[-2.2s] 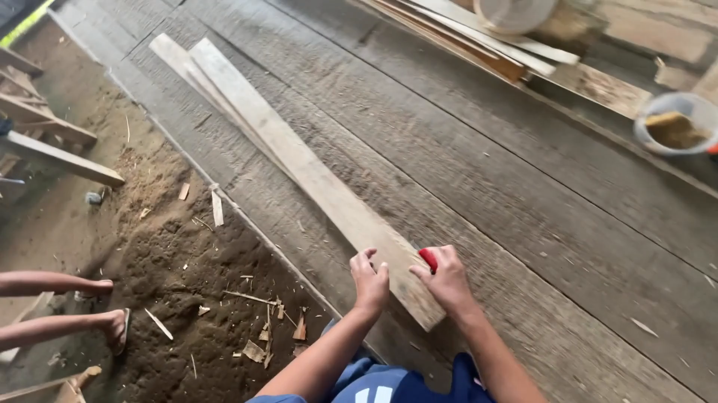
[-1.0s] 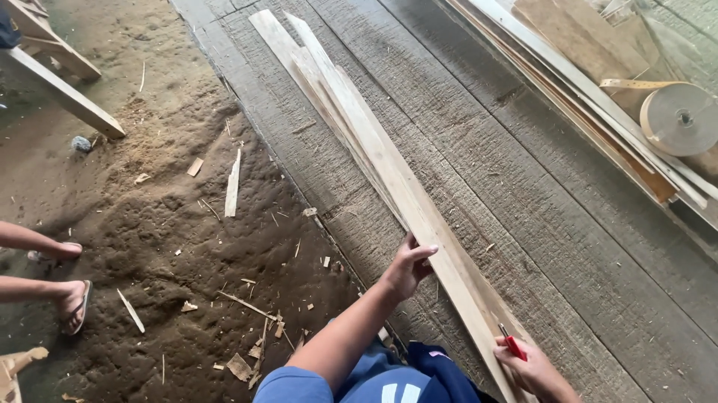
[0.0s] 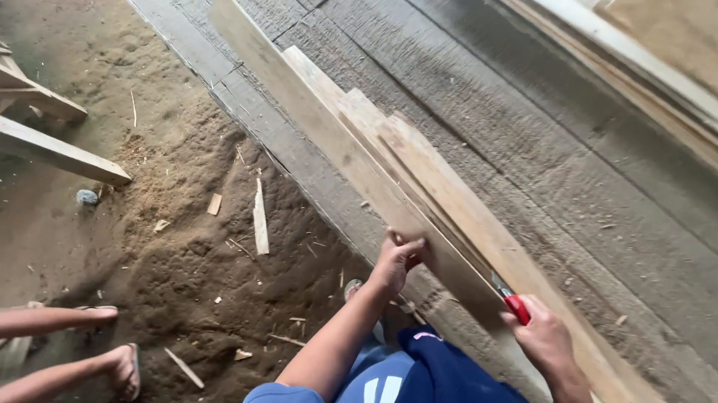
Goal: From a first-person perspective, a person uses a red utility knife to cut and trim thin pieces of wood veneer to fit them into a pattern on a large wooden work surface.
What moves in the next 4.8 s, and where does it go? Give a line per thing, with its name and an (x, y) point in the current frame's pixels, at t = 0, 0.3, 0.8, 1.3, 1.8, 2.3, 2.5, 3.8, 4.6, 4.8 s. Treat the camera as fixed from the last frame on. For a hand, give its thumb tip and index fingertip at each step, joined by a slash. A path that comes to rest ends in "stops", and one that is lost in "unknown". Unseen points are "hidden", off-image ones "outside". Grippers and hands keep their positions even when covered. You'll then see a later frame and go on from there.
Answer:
red utility knife: (516, 306) (491, 296) (490, 278) (510, 285) (481, 279) (477, 238) (464, 234) (325, 172) (309, 173) (316, 174)
pale whitish veneer strip: (379, 193) (347, 146) (339, 157) (368, 182) (380, 178) (332, 176) (304, 153) (194, 48) (173, 43) (182, 52)
rough cream veneer strip: (314, 81) (314, 81) (314, 81) (314, 81) (314, 81) (313, 86) (307, 79) (269, 32) stops
smooth tan veneer strip: (505, 257) (505, 257) (505, 257) (505, 257) (505, 257) (506, 261) (478, 237) (394, 155) stops
left hand: (424, 241)/(407, 234) (395, 200)/(384, 192) (382, 198)/(378, 192) (338, 159)/(335, 158) (351, 169)/(367, 167) (344, 202)/(336, 195) (334, 197)/(327, 192) (285, 161)/(299, 138) (268, 127)/(270, 110) (269, 126)/(272, 112)
right hand: (504, 316)/(510, 306) (481, 300)/(490, 298) (477, 282)/(480, 277) (493, 310)/(490, 297) (458, 306)/(477, 260) (464, 257)/(496, 213) (459, 257)/(480, 213) (313, 190)/(331, 168) (302, 191)/(317, 164) (311, 188)/(324, 166)

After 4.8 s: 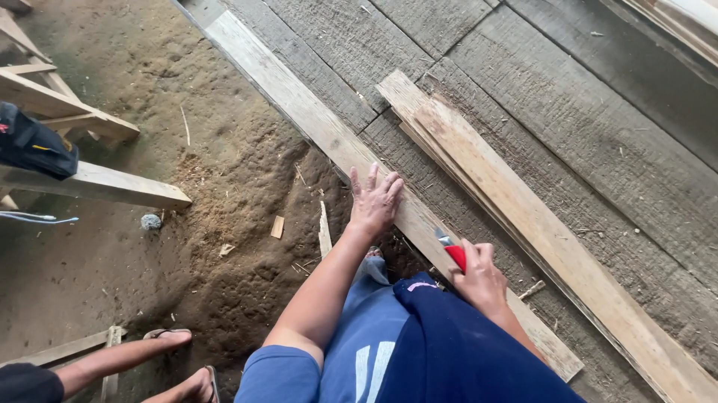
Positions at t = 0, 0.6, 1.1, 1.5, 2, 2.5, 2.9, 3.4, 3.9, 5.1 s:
red utility knife: (455, 254) (453, 229) (529, 315) (536, 325) (515, 310) (477, 278) (557, 247) (564, 262) (576, 295) outside
pale whitish veneer strip: (370, 174) (339, 155) (327, 163) (325, 159) (313, 145) (305, 133) (303, 130) (338, 162) stops
rough cream veneer strip: (402, 95) (402, 95) (402, 95) (402, 95) (402, 95) (402, 95) (402, 95) (548, 246) (547, 270) (520, 339)
smooth tan veneer strip: (550, 241) (550, 241) (550, 241) (550, 241) (550, 241) (550, 241) (555, 251) (600, 230) stops
left hand: (401, 200)/(402, 182) (393, 191)/(383, 164) (406, 205)/(398, 174) (409, 208)/(405, 174) (419, 234)/(419, 193) (420, 239)/(418, 193) (439, 220)/(437, 197) (500, 242)/(491, 228) (490, 229)/(487, 232) (490, 320)/(489, 296)
right hand: (453, 273)/(464, 244) (450, 249)/(455, 230) (512, 329)/(534, 316) (516, 331)/(542, 325) (499, 322)/(524, 306) (474, 292)/(485, 281) (538, 264)/(572, 235) (544, 280)/(572, 243) (573, 311)/(595, 266) outside

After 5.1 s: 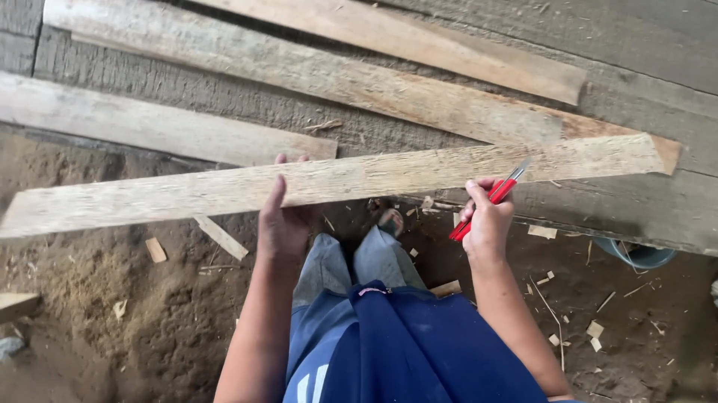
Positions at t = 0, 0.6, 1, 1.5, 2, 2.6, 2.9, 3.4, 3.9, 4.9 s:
red utility knife: (497, 194) (562, 190) (622, 178) (607, 199) (687, 211) outside outside outside outside outside
rough cream veneer strip: (353, 178) (495, 184) (635, 192) (617, 192) (712, 214) outside outside outside outside outside
left hand: (276, 174)/(281, 157) (354, 151)/(361, 150) (470, 169)/(471, 134) (517, 204)/(525, 162) (625, 228)/(624, 188) (676, 245)/(682, 211) (655, 226)/(662, 195) (632, 234)/(642, 201) (588, 209)/(566, 188) (631, 213)/(641, 191)
right hand: (468, 182)/(480, 182) (552, 196)/(572, 160) (619, 192)/(617, 175) (609, 218)/(613, 180) (687, 223)/(688, 205) outside outside outside outside outside

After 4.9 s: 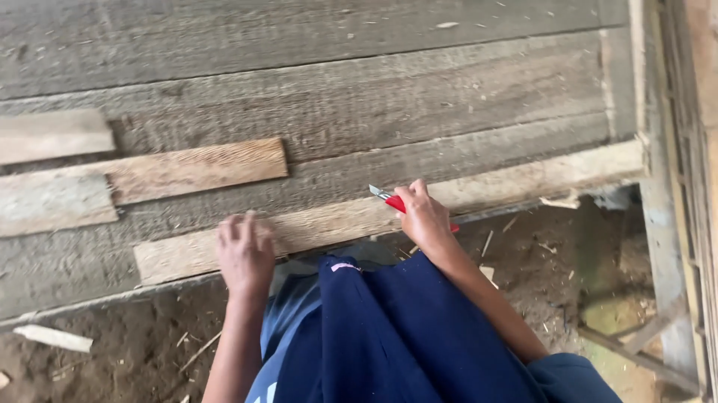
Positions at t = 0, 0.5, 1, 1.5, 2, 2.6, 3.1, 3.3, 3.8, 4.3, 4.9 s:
red utility knife: (397, 204) (409, 204) (424, 191) (428, 181) (438, 182) (217, 188) (170, 173) (137, 174) (229, 146) (144, 189) (105, 179)
rough cream veneer strip: (393, 210) (390, 212) (392, 215) (392, 212) (405, 208) (134, 266) stops
brown-stained veneer strip: (196, 169) (196, 169) (196, 169) (196, 169) (196, 169) (170, 176) (15, 189) outside outside outside outside
greyish mottled veneer strip: (54, 204) (54, 204) (54, 204) (54, 204) (54, 204) (54, 204) outside outside outside stops
left hand: (264, 235)/(253, 212) (307, 239)/(295, 211) (301, 235)/(297, 211) (323, 225)/(318, 209) (333, 222)/(332, 208) (172, 224)/(163, 210) (1, 241)/outside outside outside outside outside
right hand: (399, 218)/(397, 196) (409, 220)/(410, 194) (424, 203)/(425, 190) (429, 197)/(429, 185) (440, 195)/(439, 186) (220, 201)/(207, 173) (175, 182)/(172, 165) (135, 163)/(127, 153) (219, 166)/(230, 153) (133, 230)/(137, 158) (107, 184)/(97, 170)

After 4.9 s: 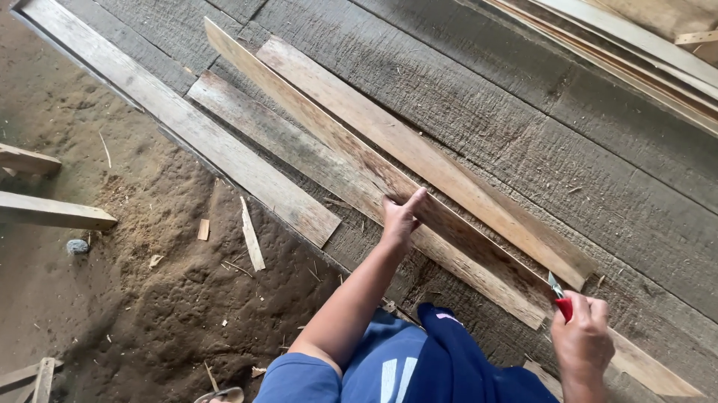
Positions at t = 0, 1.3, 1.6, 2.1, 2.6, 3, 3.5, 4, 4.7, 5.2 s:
red utility knife: (564, 306) (531, 296) (548, 303) (545, 223) (532, 117) (568, 131) (562, 88) (550, 71) (517, 50) (521, 52)
brown-stained veneer strip: (409, 196) (426, 181) (410, 146) (385, 36) outside outside outside outside outside outside
left hand: (425, 189)/(406, 193) (422, 177)/(406, 174) (410, 171)/(402, 177) (387, 86)/(365, 76) (439, 85)/(423, 51) (442, 59)/(423, 30) (441, 32)/(421, 7) (439, 12)/outside (412, 7)/outside (413, 0)/outside
right hand: (560, 308)/(566, 298) (518, 301)/(523, 287) (530, 315)/(545, 279) (520, 234)/(547, 199) (513, 124)/(537, 113) (544, 122)/(559, 124) (533, 91)/(567, 81) (527, 86)/(552, 76) (503, 61)/(526, 53) (501, 64)/(528, 56)

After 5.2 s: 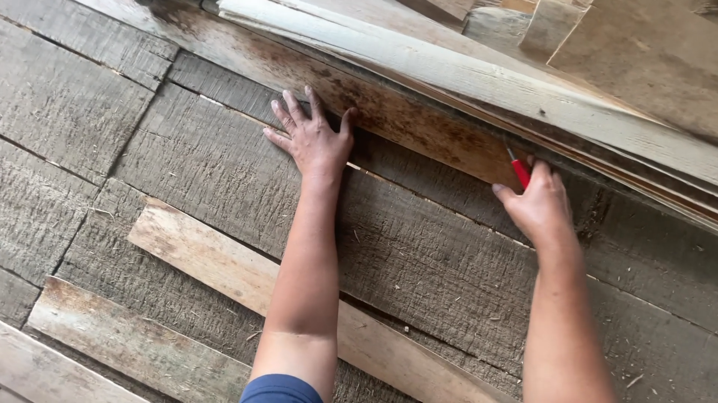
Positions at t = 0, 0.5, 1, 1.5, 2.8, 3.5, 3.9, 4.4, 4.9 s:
red utility knife: (521, 172) (512, 171) outside outside outside outside outside outside outside
brown-stained veneer strip: (297, 73) (367, 125) hidden hidden hidden hidden hidden hidden hidden
greyish mottled veneer strip: (146, 349) (146, 349) (146, 349) outside outside outside outside outside outside
smooth tan veneer strip: (348, 334) (348, 334) (392, 366) outside stops
left hand: (355, 114)/(309, 90) (359, 115)/(309, 90) (397, 342)/(416, 329) outside outside outside outside outside outside
right hand: (496, 194)/(529, 172) (494, 187)/(514, 185) outside/(489, 377) outside outside outside outside outside outside

